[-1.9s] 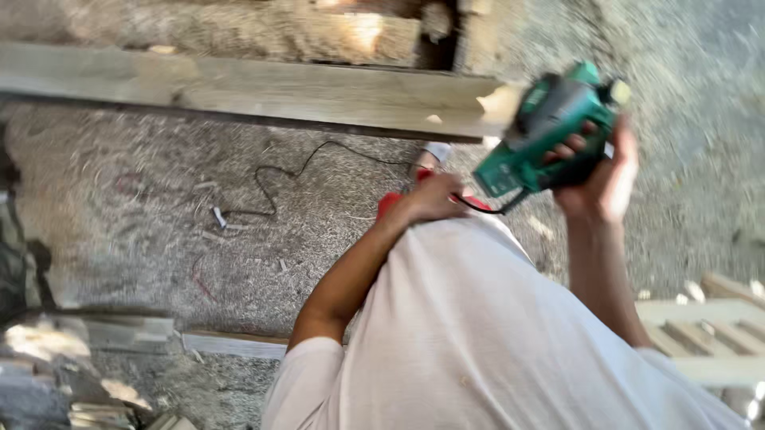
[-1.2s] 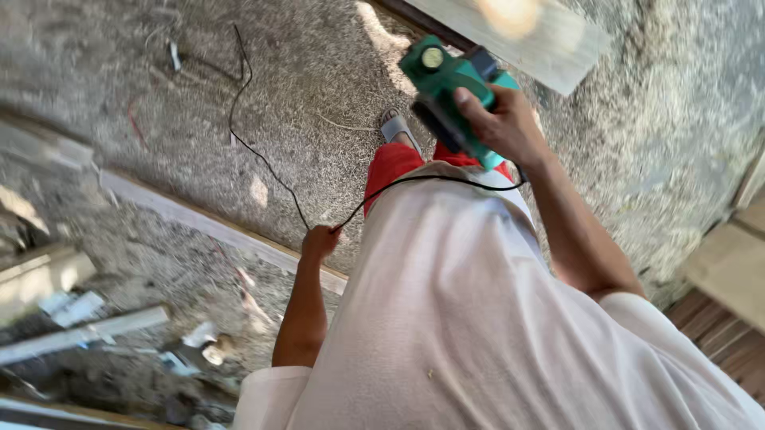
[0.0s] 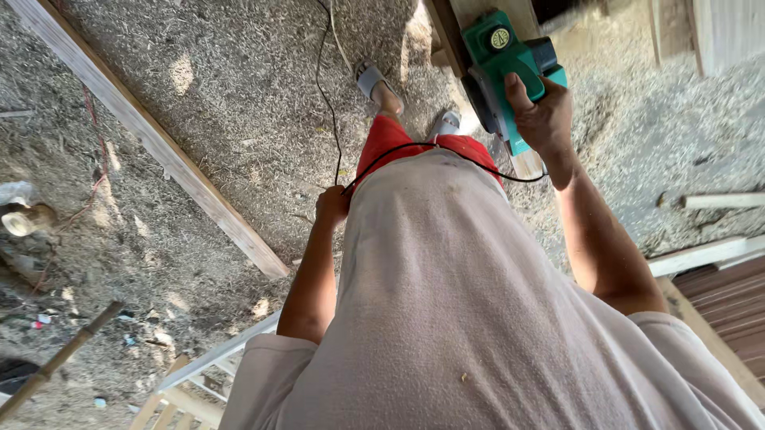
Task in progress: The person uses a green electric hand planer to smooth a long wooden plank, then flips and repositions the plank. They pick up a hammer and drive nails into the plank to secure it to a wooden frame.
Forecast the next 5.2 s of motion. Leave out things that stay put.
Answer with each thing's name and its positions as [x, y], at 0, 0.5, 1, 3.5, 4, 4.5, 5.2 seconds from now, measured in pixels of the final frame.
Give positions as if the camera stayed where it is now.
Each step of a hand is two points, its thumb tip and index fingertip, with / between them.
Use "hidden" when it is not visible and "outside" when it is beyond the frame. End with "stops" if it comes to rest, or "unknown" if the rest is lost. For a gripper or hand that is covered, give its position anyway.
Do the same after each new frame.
green electric hand planer: [512, 79] outside outside hidden hidden hidden outside
black power cord: [368, 168] [321, 108] [308, 66] outside outside outside outside
left hand: [355, 183]/[346, 197] [298, 118]/[295, 128] [285, 89]/[285, 105] outside outside outside outside
right hand: [509, 76]/[512, 97] outside outside unknown

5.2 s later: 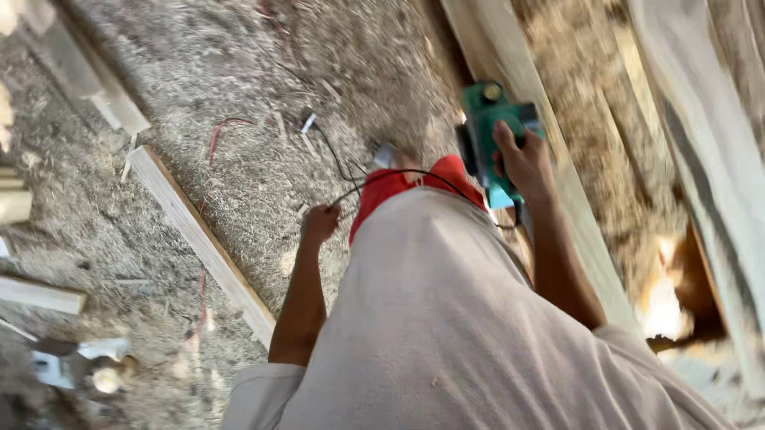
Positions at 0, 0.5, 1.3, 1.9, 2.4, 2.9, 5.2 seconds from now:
green electric hand planer: [497, 141] [585, 316] outside outside [648, 391] [614, 323] hidden
black power cord: [356, 189] [414, 271] [441, 366] [490, 412] [447, 374] [415, 342] [318, 54]
left hand: [342, 205]/[338, 218] [388, 286]/[375, 294] [441, 374]/[423, 368] [494, 420]/[476, 411] [450, 382]/[431, 380] [413, 351]/[399, 355] [284, 83]/[274, 108]
right hand: [499, 124]/[496, 143] [577, 316]/[571, 319] outside outside [653, 400]/[646, 399] [625, 308]/[620, 317] unknown

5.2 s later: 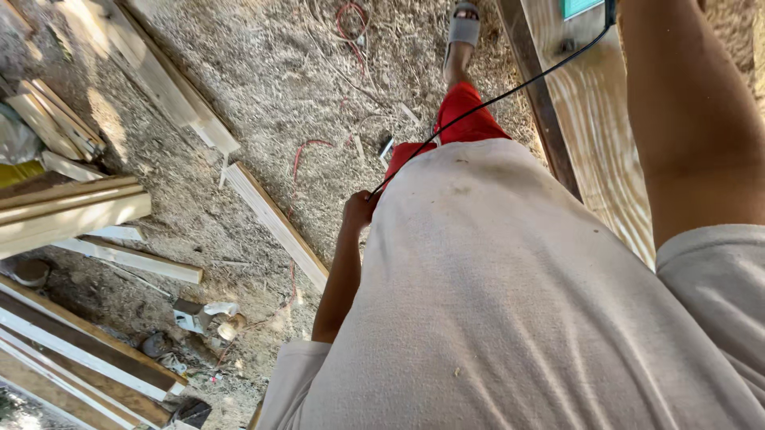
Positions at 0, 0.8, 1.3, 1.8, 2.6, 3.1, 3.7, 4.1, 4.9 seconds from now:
green electric hand planer: hidden hidden [498, 217] [354, 284] [414, 341] [438, 350] [517, 404] outside outside
black power cord: [418, 149] outside [409, 213] [347, 230] [426, 296] [494, 297] [523, 294] [526, 420] [560, 404]
left hand: [387, 185]/[375, 202] [341, 81]/[329, 99] outside [561, 239]/[653, 236] [657, 243]/[676, 220] [586, 241]/[672, 221] [560, 268]/[643, 259] [594, 407]/[613, 394] [556, 399]/[549, 390]

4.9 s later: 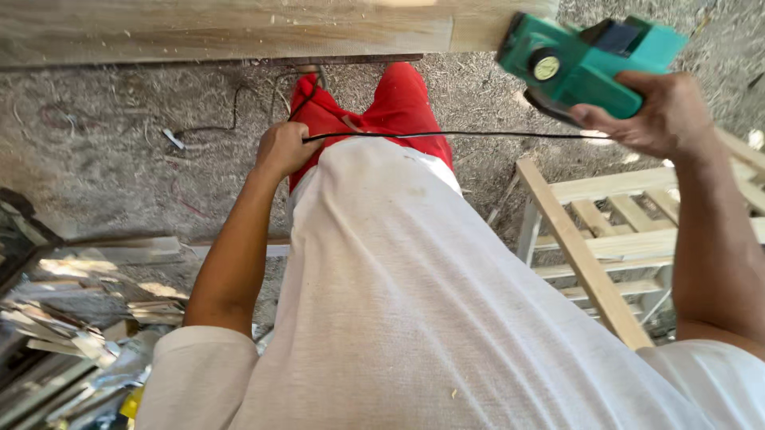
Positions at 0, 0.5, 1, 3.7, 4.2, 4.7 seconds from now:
green electric hand planer: [588, 67] [529, 17] outside hidden hidden outside
black power cord: [359, 135] [348, 144] [329, 137] [5, 139] outside [24, 177]
left hand: [326, 142]/[304, 146] [335, 157]/[327, 172] [324, 159]/[325, 178] [33, 163]/[65, 170] [17, 177]/[44, 176] [35, 189]/[58, 184]
right hand: [576, 116]/[612, 82] [532, 68]/[547, 34] [359, 41]/[386, 18] unknown

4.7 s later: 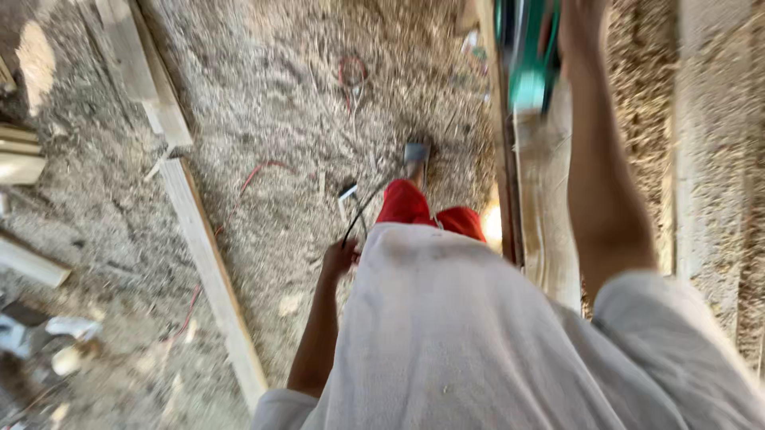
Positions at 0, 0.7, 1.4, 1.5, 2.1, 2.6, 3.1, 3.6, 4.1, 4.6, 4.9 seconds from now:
green electric hand planer: [528, 50] [540, 384] outside outside outside outside outside outside outside [582, 408] [581, 385]
black power cord: [365, 205] [383, 291] [376, 387] [383, 395] outside outside outside [402, 429] [393, 388] [395, 327] [395, 313]
left hand: [361, 229]/[364, 240] [352, 303]/[349, 302] [365, 391]/[356, 385] [377, 398]/[369, 389] outside outside outside outside/[395, 421] [393, 395]/[384, 383] [385, 328]/[381, 323] [381, 317]/[376, 314]
right hand: outside/[538, 24] [547, 378]/[532, 384] outside outside outside outside outside outside outside [573, 417]/[574, 413] [571, 394]/[571, 393]

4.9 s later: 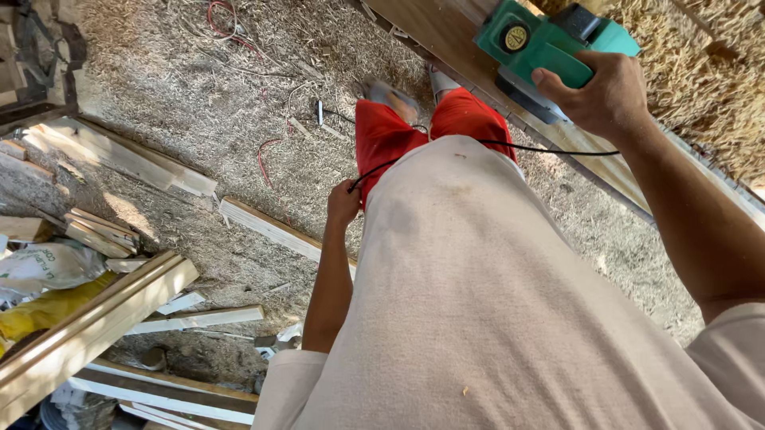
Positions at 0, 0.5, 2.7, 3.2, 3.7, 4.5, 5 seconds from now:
green electric hand planer: [552, 57] [473, 0] hidden hidden outside outside hidden
black power cord: [375, 168] [326, 132] outside outside outside outside outside
left hand: [361, 181]/[362, 183] [315, 139]/[317, 144] [120, 44]/[142, 61] [60, 32]/[90, 43] [6, 38]/[38, 47] outside outside
right hand: [538, 78]/[558, 77] [478, 18]/[503, 18] unknown

